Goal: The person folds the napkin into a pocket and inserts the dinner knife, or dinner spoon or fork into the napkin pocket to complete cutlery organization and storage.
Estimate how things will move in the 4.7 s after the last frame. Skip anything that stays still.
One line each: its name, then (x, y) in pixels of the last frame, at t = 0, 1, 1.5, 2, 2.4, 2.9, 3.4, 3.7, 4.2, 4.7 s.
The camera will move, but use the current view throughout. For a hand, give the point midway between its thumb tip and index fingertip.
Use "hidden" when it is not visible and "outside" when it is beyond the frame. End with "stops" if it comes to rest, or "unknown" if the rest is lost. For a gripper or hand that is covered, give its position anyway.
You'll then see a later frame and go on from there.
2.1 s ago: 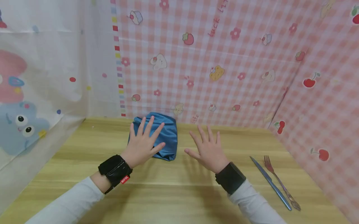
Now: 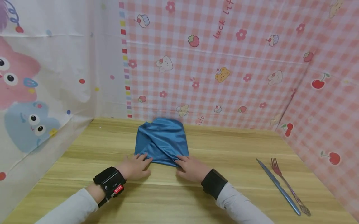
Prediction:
blue satin napkin: (162, 143) (173, 169) (174, 174) (172, 179) (173, 177) (182, 175) (191, 179) stops
left hand: (152, 163) (160, 199) (159, 168) (152, 164) stops
right hand: (175, 164) (188, 203) (179, 182) (165, 167) (170, 162) (213, 151) (244, 179) (220, 155) (181, 148) (183, 147)

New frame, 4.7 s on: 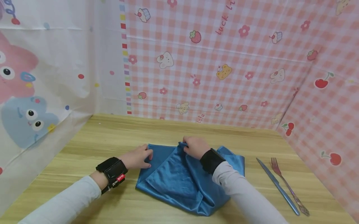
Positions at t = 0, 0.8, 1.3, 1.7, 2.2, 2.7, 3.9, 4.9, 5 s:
left hand: (151, 161) (152, 161) (151, 160) (151, 160) (152, 157) (154, 147) stops
right hand: (183, 145) (196, 159) unknown

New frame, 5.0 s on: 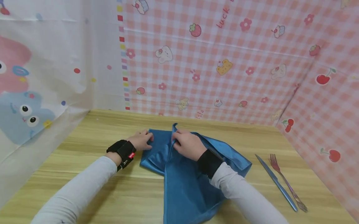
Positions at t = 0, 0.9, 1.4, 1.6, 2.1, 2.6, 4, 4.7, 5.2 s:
blue satin napkin: (190, 173) (178, 180) (179, 181) (180, 180) (181, 180) (189, 177) (186, 173) stops
left hand: (152, 143) (152, 144) (152, 143) (152, 143) (152, 144) (152, 142) (151, 155) (145, 161) (146, 152)

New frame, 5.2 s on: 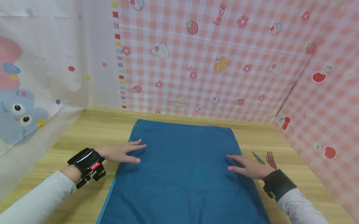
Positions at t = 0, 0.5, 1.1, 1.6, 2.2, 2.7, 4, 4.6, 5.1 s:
blue satin napkin: (183, 172) (183, 168) (182, 171) (182, 172) (182, 171) (182, 168) (181, 163) stops
left hand: (143, 151) (145, 134) (151, 172) (143, 185) (138, 150) (142, 144) (145, 121) (142, 120) (140, 118)
right hand: (226, 159) (222, 141) (210, 180) (216, 191) (226, 168) (220, 154) (222, 131) (223, 128) (220, 127)

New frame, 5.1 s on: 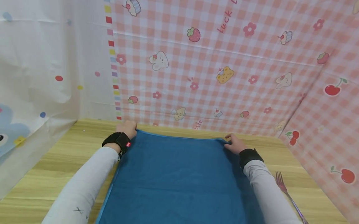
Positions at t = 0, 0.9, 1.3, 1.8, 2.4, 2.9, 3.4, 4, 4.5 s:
blue satin napkin: (179, 179) (181, 181) (181, 178) (179, 181) (178, 186) (180, 188) (180, 189) (180, 194) (180, 196)
left hand: (136, 130) (131, 122) (129, 115) (127, 114) (123, 111) (120, 112) (115, 119) (107, 125) (103, 131)
right hand: (223, 140) (237, 133) (238, 127) (241, 127) (249, 129) (255, 132) (261, 135) (269, 142) (275, 151)

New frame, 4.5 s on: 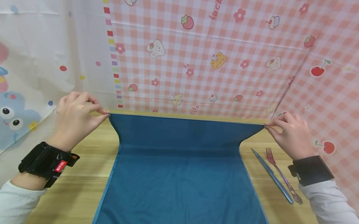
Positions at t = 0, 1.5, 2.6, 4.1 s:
blue satin napkin: (179, 170) (180, 171) (179, 176) (181, 184)
left hand: (108, 115) (104, 123) (103, 136) (95, 173)
right hand: (262, 128) (270, 141) (269, 155) (271, 179)

